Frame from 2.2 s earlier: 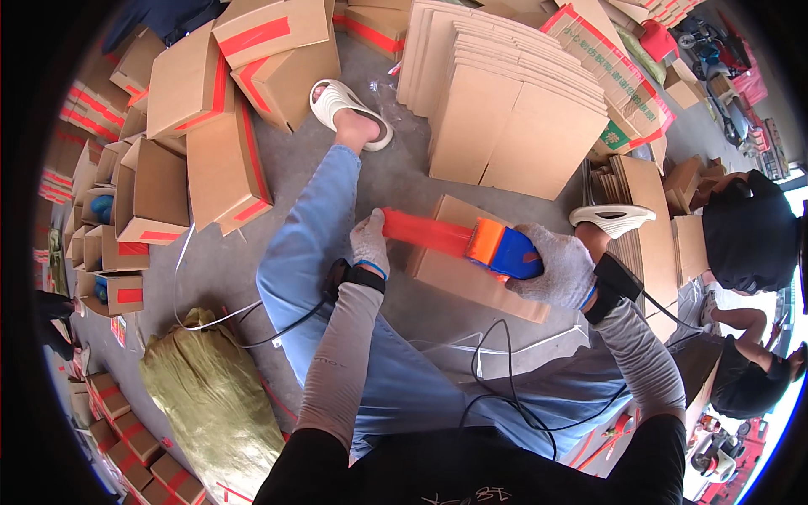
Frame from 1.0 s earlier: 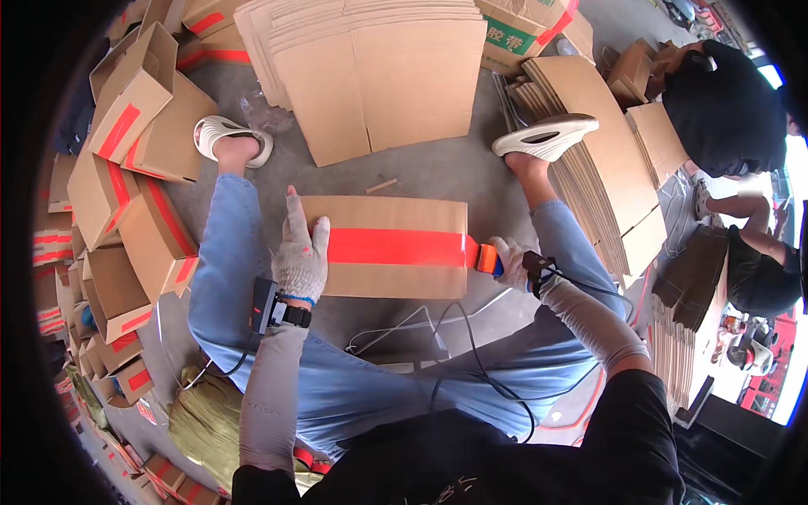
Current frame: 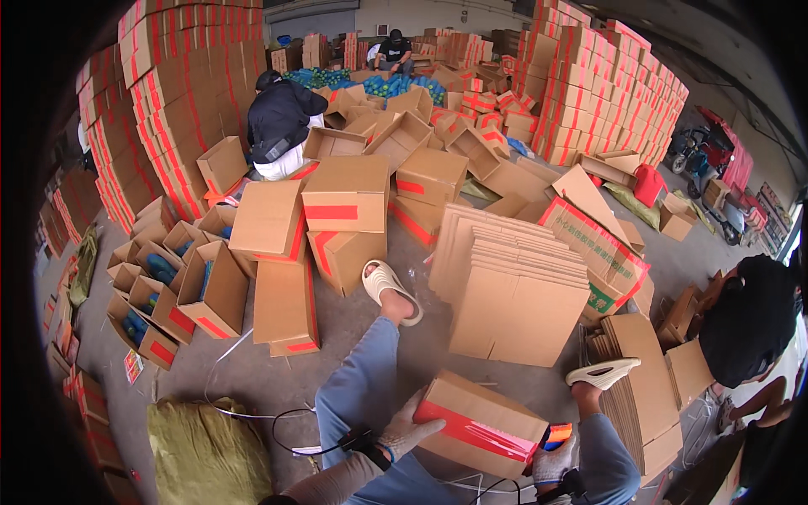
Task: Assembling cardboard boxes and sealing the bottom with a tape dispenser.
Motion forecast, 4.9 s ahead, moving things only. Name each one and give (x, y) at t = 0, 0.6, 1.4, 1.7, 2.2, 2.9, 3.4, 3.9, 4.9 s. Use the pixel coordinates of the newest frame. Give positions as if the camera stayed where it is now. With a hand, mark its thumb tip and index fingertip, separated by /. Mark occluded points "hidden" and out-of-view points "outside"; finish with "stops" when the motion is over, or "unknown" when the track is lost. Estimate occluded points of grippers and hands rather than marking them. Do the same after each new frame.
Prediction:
blue and orange tape dispenser with red tape: (555, 438) (571, 398) (595, 403) (519, 423) (537, 409) (563, 399) (527, 407) (572, 424) (522, 415)
brown cardboard box: (480, 424) (371, 96) (342, 109) stops
brown cardboard box: (518, 316) (518, 316) (505, 392) (465, 399) (474, 395) (480, 395) (485, 402) (480, 414) (483, 412)
left hand: (446, 416)/(433, 377) (476, 284)/(467, 264) (469, 369)/(475, 358) (437, 387)/(435, 374) (439, 361)/(411, 343) (431, 379)/(431, 351) (462, 386)/(447, 379) (469, 407)/(459, 406) (474, 411)/(473, 382)
right hand: (538, 431)/(565, 423) (554, 412)/(583, 384) (575, 421)/(608, 400) (507, 437)/(531, 406) (520, 426)/(543, 395) (550, 398)/(576, 394) (519, 427)/(546, 390) (562, 441)/(584, 406) (518, 437)/(531, 399)

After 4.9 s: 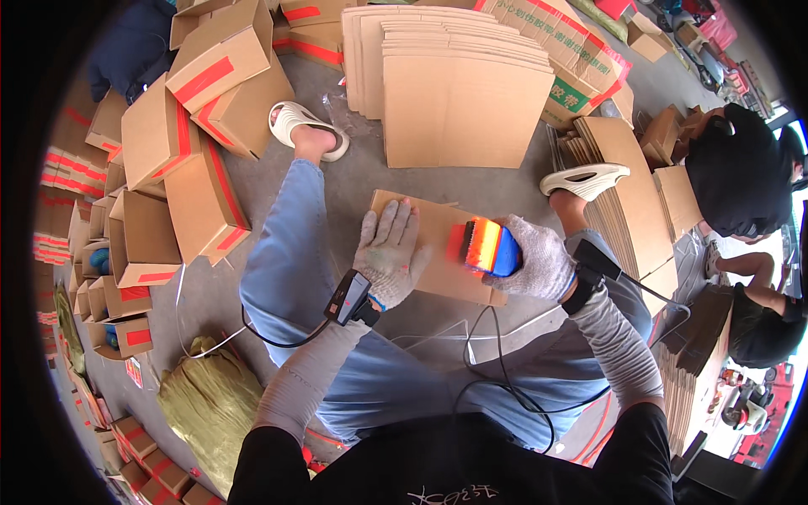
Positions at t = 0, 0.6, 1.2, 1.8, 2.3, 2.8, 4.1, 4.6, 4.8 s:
blue and orange tape dispenser with red tape: (487, 247) (475, 240) (449, 241) (542, 290) (534, 278) (527, 267) (562, 263) (568, 223) (533, 230)
brown cardboard box: (436, 249) (423, 257) (446, 267) (459, 261) (448, 260) (448, 255) hidden hidden hidden
brown cardboard box: (462, 114) (462, 114) (462, 114) (462, 114) (462, 114) (462, 114) (499, 115) (483, 153) (469, 258)
left hand: (424, 249)/(413, 210) (323, 201)/(338, 193) (418, 216)/(400, 181) (415, 223)/(404, 185) (408, 222)/(394, 184) (414, 236)/(381, 197) (430, 90)/(432, 51) (396, 141)/(405, 121) (381, 225)/(385, 205)
right hand: (488, 280)/(495, 224) (483, 280)/(484, 223) (460, 272)/(461, 219) (551, 304)/(546, 274) (527, 266)/(525, 246) (516, 271)/(532, 252) (548, 277)/(571, 242) (550, 240)/(592, 213) (522, 251)/(561, 212)

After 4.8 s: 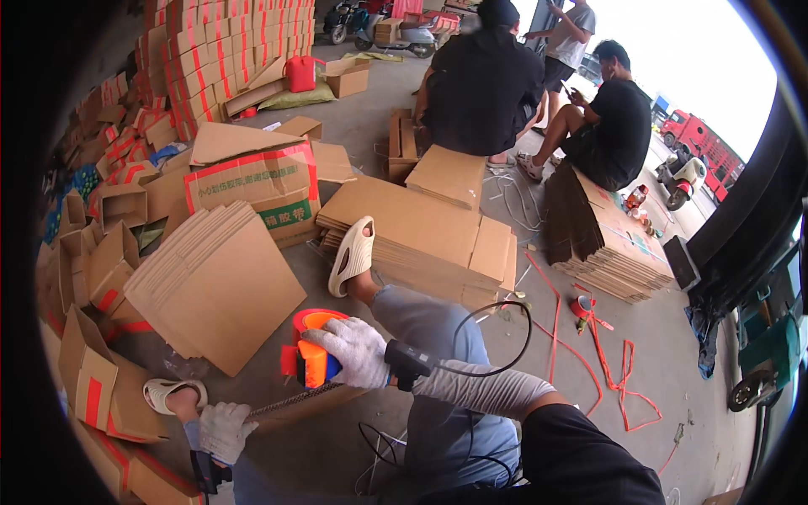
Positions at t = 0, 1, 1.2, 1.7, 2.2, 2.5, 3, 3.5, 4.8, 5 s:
blue and orange tape dispenser with red tape: (313, 353) (347, 318) (336, 338) (321, 363) (338, 368) (346, 392) (338, 387) (304, 388) (246, 411) (312, 388)
brown cardboard box: (303, 404) (303, 397) (282, 402) (281, 397) (295, 397) (292, 404) (299, 400) (280, 411) (317, 410) (311, 399)
left hand: (254, 424)/(243, 410) (252, 431)/(236, 419) (243, 427)/(228, 410) (263, 408)/(250, 408) (270, 402)/(267, 404) (254, 371)/(238, 351) (287, 399)/(261, 380) (261, 400)/(269, 385) (265, 394)/(235, 378) (250, 397)/(222, 391)
right hand: (325, 370)/(314, 326) (342, 345)/(353, 313) (322, 359)/(341, 325) (334, 383)/(318, 331) (352, 390)/(331, 339) (361, 420)/(334, 373) (359, 411)/(329, 365) (324, 406)/(292, 370) (285, 405)/(267, 380) (338, 393)/(316, 369)

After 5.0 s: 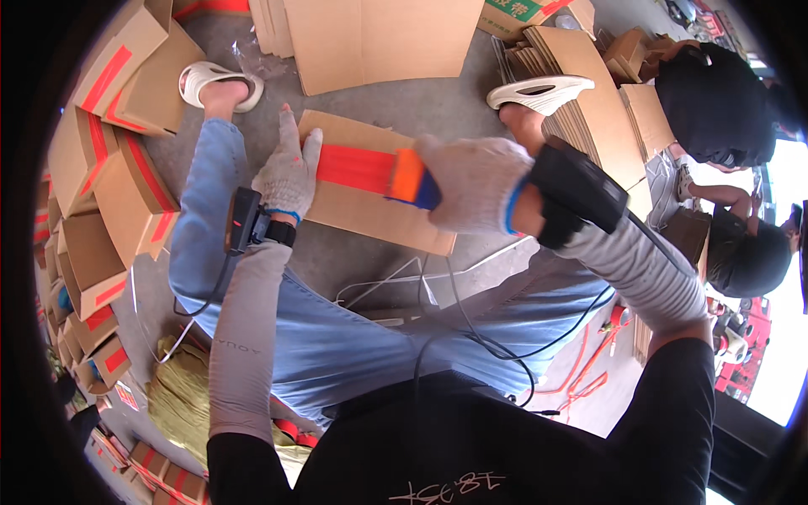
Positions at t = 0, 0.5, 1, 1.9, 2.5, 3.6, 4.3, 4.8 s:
blue and orange tape dispenser with red tape: (414, 179) (456, 222) (462, 248) (463, 123) (526, 177) (461, 180) (502, 204) (559, 194)
brown cardboard box: (379, 183) (367, 203) (380, 194) hidden hidden hidden hidden hidden
brown cardboard box: (383, 43) (383, 43) (383, 43) (383, 43) (406, 38) (365, 214) (371, 208) (382, 184)
left hand: (313, 136)/(279, 111) (308, 140)/(288, 122) (316, 154)/(289, 140) (253, 38)/(248, 23) (348, 41)/(338, 18) (290, 193)/(254, 175) (277, 183)/(266, 141) (319, 202)/(298, 153)
right hand: (442, 210)/(437, 163) (456, 223)/(460, 213) (446, 226)/(463, 203) (445, 154)/(488, 85) (510, 197)/(545, 157) (438, 219)/(461, 168) (463, 230)/(507, 193) (550, 203)/(576, 158)

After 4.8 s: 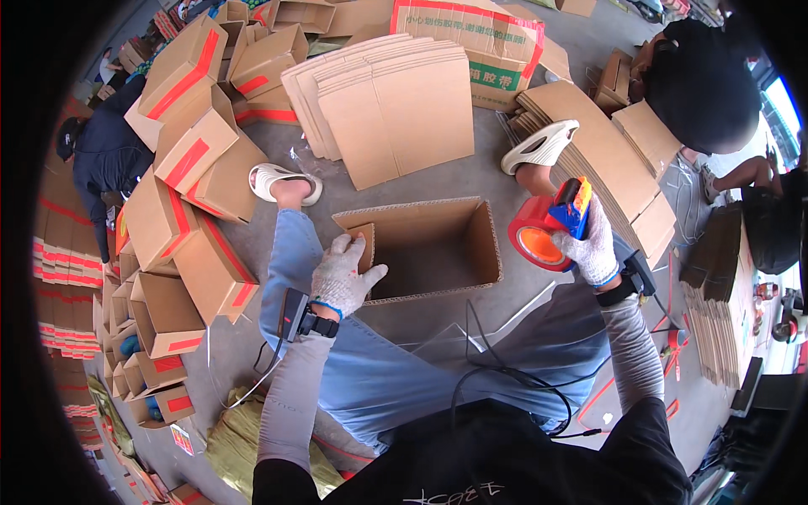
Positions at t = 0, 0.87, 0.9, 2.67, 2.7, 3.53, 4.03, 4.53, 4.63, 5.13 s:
blue and orange tape dispenser with red tape: (553, 225) (473, 268) (474, 271) (419, 237) (421, 237) (420, 241) (480, 256) (522, 267) (526, 269) (508, 244)
brown cardboard box: (420, 250) (410, 249) (413, 248) (353, 270) (353, 270) (383, 263) (412, 252) (438, 259) (425, 269) (402, 268)
left hand: (376, 270)/(356, 235) (374, 235)/(362, 208) (374, 226)/(359, 197) (383, 230)/(388, 220) (359, 232)/(367, 221) (372, 233)/(343, 216) (381, 236)/(358, 209) (379, 236)/(356, 210) (380, 246)/(356, 219) (372, 276)/(358, 261)
right hand: (545, 234)/(560, 192) (473, 295)/(474, 242) (473, 297)/(473, 243) (430, 262)/(423, 217) (435, 262)/(426, 217) (436, 264)/(422, 222) (504, 264)/(486, 235) (501, 264)/(498, 253) (492, 246)/(489, 232) (486, 259)/(510, 238)

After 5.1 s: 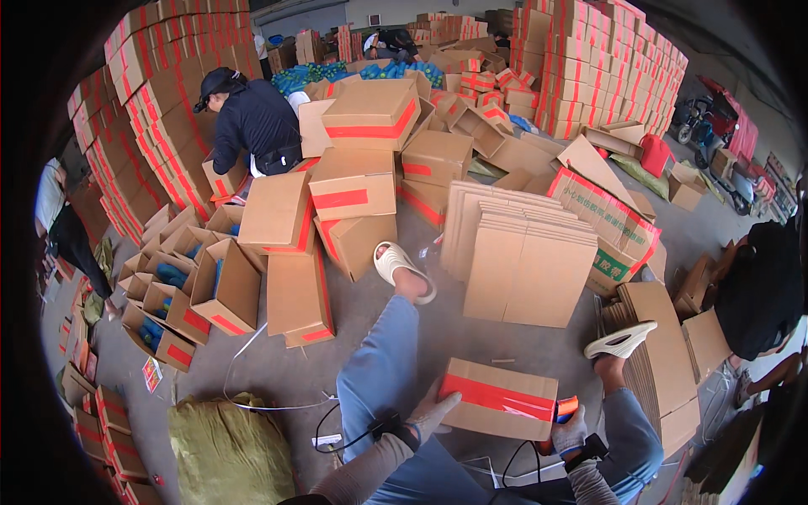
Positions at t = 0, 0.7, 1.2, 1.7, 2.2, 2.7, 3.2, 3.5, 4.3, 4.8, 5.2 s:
blue and orange tape dispenser with red tape: (564, 412) (598, 334) (613, 375) (553, 368) (549, 363) (540, 361) (592, 338) (569, 358) (580, 363) (540, 397) (561, 366)
brown cardboard box: (499, 399) (421, 47) (455, 103) (455, 103) (455, 103) (455, 103) (455, 103) (455, 103) hidden hidden hidden
brown cardboard box: (528, 275) (528, 275) (536, 286) (496, 357) (484, 347) (486, 363) (508, 338) (496, 361) (501, 363) (508, 365) (503, 369)
left hand: (460, 393)/(448, 374) (484, 261)/(483, 237) (500, 267)/(498, 240) (456, 340)/(460, 316) (443, 299)/(424, 296) (435, 309)/(429, 304) (448, 319)/(448, 307) (435, 344)/(436, 328) (489, 358)/(468, 366) (507, 316)/(504, 293) (492, 355)/(490, 328)
right hand: (542, 418)/(567, 407) (584, 346)/(623, 308) (599, 388)/(627, 360) (543, 389)/(565, 351) (539, 388)/(557, 350) (533, 384)/(552, 351) (571, 352)/(596, 345) (554, 365)/(579, 357) (580, 374)/(594, 335) (538, 417)/(547, 376) (555, 390)/(567, 348)

